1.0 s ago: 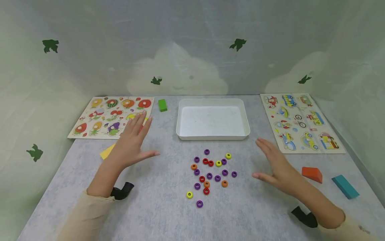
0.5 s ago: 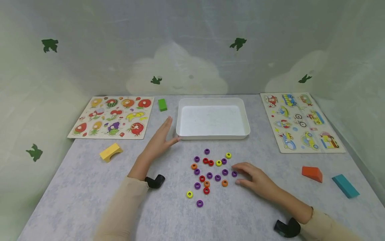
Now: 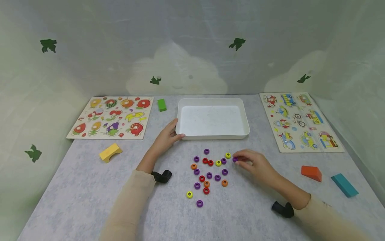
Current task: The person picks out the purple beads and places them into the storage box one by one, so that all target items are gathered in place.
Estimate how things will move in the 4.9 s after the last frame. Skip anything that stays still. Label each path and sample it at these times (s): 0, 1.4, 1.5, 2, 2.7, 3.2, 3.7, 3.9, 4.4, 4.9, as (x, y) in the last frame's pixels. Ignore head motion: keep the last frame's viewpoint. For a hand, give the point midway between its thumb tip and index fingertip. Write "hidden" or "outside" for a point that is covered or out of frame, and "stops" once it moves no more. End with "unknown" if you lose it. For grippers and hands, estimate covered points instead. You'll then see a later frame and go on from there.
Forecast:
purple bead: (235, 159) (224, 121) stops
purple bead: (206, 151) (206, 151) (206, 151) (206, 151) (219, 127) stops
purple bead: (196, 159) (196, 159) (196, 159) (196, 159) (196, 159) (196, 159) (197, 159) (196, 159) (216, 122) (224, 125)
right hand: (228, 160) (205, 134) (202, 143) (200, 149) (212, 127) (201, 132) (190, 160) (190, 159) (210, 123) (217, 127)

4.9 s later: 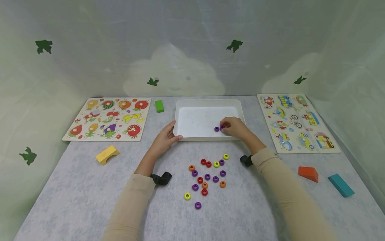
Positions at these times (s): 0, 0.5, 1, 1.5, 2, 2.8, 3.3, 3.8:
purple bead: (221, 162) (221, 162) (221, 162) (220, 136) (220, 125) stops
purple bead: (223, 173) (223, 173) (223, 173) (223, 173) (223, 173) (223, 173) (222, 174) (219, 138)
right hand: (215, 128) (212, 135) (214, 161) (214, 137) (213, 125) (215, 144) (216, 174) (213, 139)

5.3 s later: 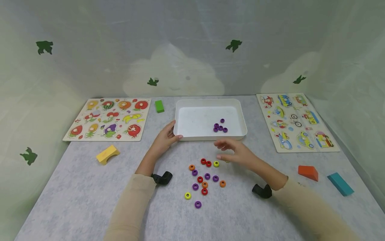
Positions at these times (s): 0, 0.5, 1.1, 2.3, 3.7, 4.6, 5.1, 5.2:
purple bead: (215, 179) (215, 179) (218, 143) (211, 124) stops
purple bead: (208, 176) (208, 176) (208, 176) (208, 176) (214, 134) (224, 127) stops
right hand: (210, 150) (208, 180) (211, 144) (202, 123) (208, 135) (214, 122) (196, 156) (193, 163)

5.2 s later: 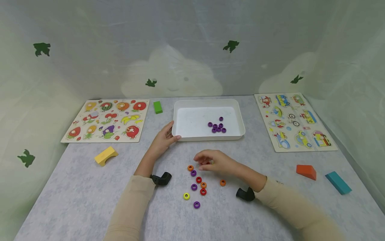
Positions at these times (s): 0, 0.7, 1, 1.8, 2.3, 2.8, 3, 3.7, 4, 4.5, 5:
purple bead: (193, 173) (192, 174) (202, 136) (218, 124) stops
purple bead: (194, 187) (194, 187) (194, 187) (194, 187) (194, 187) (194, 187) (194, 187) (208, 128) (217, 125) stops
orange bead: (190, 168) (188, 167) (184, 160) stops
right hand: (192, 164) (185, 172) (197, 138) (211, 124) (201, 143) (188, 184) (186, 188) (202, 130) (210, 124) (208, 123) (197, 169)

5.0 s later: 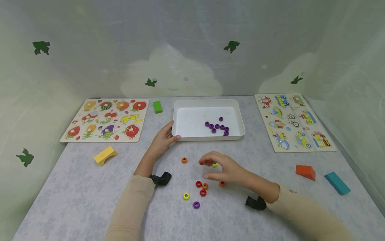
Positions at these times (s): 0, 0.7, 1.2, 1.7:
purple bead: (196, 205) (196, 207) (204, 155) (222, 123)
right hand: (197, 169) (189, 210) (199, 156) (214, 124)

